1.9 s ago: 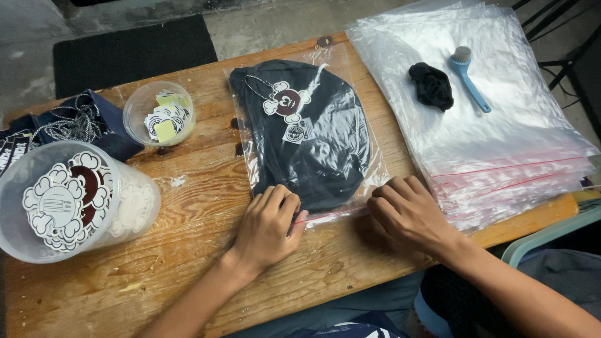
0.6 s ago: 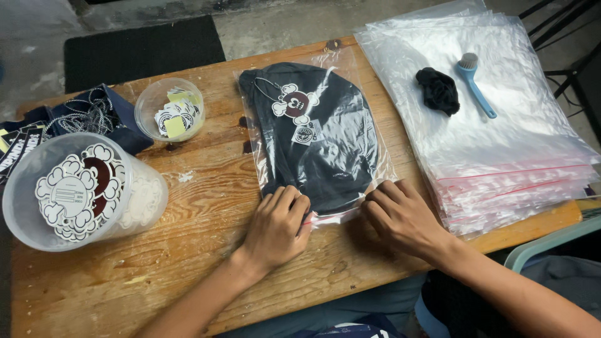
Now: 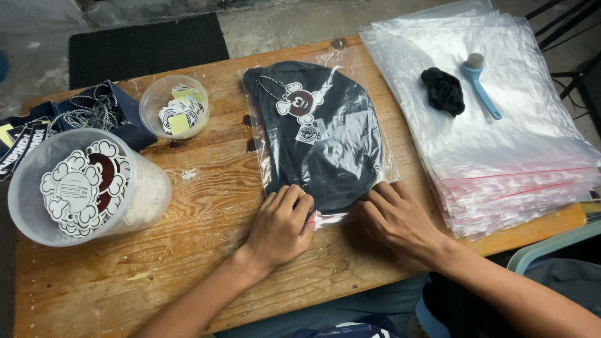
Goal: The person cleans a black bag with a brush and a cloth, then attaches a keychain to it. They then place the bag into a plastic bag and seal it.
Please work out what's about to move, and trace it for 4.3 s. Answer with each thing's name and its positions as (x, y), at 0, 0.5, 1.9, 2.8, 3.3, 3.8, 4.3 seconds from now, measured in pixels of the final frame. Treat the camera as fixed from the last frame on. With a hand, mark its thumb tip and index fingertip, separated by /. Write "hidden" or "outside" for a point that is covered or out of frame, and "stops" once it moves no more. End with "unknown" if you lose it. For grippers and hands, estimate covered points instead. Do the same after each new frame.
left hand: (316, 213)/(308, 214) (317, 214)/(308, 214) (311, 220)/(306, 213) (304, 223)/(302, 209) (292, 228)/(300, 207) (285, 231)/(298, 203) (288, 232)/(298, 203)
right hand: (360, 210)/(370, 211) (356, 212)/(364, 217) (338, 219)/(346, 221) (325, 223)/(331, 225) (317, 222)/(325, 225) (307, 224)/(318, 226) (305, 228)/(312, 228)

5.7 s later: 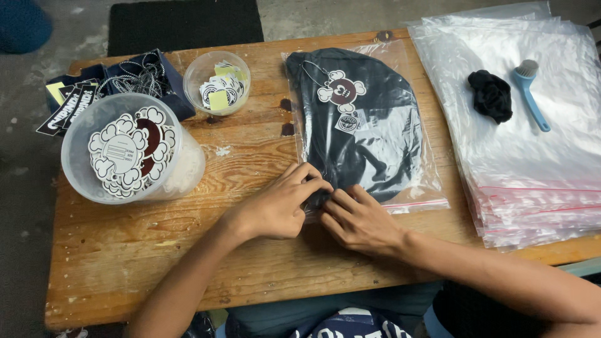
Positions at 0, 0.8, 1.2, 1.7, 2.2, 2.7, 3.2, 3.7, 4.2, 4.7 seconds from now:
black pouch with skull tag in clear zip bag: (359, 127) (354, 132) (365, 157) (392, 163) (360, 180) (340, 187) (336, 191) stops
left hand: (293, 214)/(327, 191) (362, 239)/(356, 214) (344, 201)/(323, 190) (392, 205)/(395, 173) (371, 216)/(366, 197) (356, 189)/(355, 138) (353, 200)/(344, 146) (344, 190)/(341, 147) (342, 169)/(356, 134) (343, 171)/(353, 136)
right hand: (326, 215)/(330, 219) (356, 66)/(345, 35) (415, 101)/(427, 96) (457, 132)/(466, 120) (382, 174)/(367, 145) (339, 235)/(357, 146) (337, 242)/(351, 152) (333, 239)/(346, 157) (333, 239)/(349, 162) (334, 239)/(351, 171)

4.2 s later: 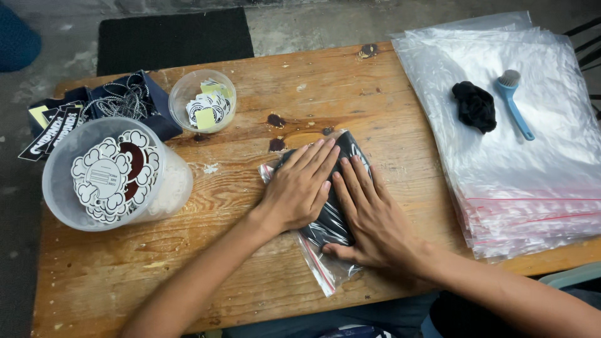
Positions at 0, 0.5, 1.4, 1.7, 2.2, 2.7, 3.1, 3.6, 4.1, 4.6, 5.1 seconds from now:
black pouch with skull tag in clear zip bag: (324, 205) (325, 206) (330, 203) (354, 210) (356, 207) (356, 209) (358, 211) (358, 212) (356, 210) (378, 201) (315, 197)
left hand: (329, 184)/(342, 148) (330, 186)/(340, 149) (326, 228)/(317, 210) (322, 227)/(319, 213) (318, 225)/(314, 214) (319, 225)/(315, 214) (320, 226)/(316, 214) (320, 226)/(316, 215) (284, 201)/(289, 201) (314, 206)/(292, 204) (186, 289)/(162, 273)
right hand: (322, 254)/(336, 177) (323, 254)/(338, 185) (331, 250)/(334, 193) (284, 163)/(287, 152) (266, 169)/(271, 167) (265, 171)/(275, 170) (269, 178)/(278, 178) (269, 173)/(275, 171) (274, 156)/(275, 130) (392, 174)/(404, 169) (385, 157)/(385, 157)

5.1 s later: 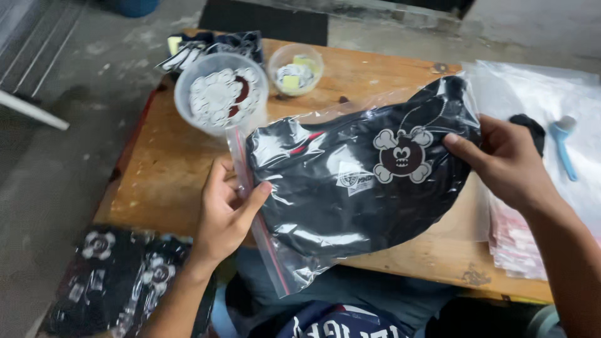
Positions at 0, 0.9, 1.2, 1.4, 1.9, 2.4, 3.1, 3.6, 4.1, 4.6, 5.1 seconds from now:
black pouch with skull tag in clear zip bag: (355, 183) (162, 309) (162, 309) (162, 309) hidden hidden hidden hidden hidden hidden hidden
black pouch with white label: hidden hidden hidden outside outside outside (443, 183) (379, 160) stops
blue-handled brush: (564, 148) (564, 148) (564, 148) (564, 148) (564, 148) (564, 148) (564, 148) (564, 148) (564, 148) (596, 128) (384, 136)
left hand: (268, 185)/(252, 170) outside (178, 287)/(184, 267) (382, 283)/(389, 272) outside outside (393, 119)/(381, 89) (361, 131)/(349, 101) (380, 178)/(359, 167) (356, 164)/(353, 156) (348, 165)/(346, 152)
right hand: (448, 138)/(446, 140) (142, 247)/(131, 239) (305, 218)/(292, 205) (473, 283)/(461, 263) outside outside (481, 259)/(504, 248) (411, 225)/(438, 236) (589, 149)/outside outside (398, 135)/(395, 131)

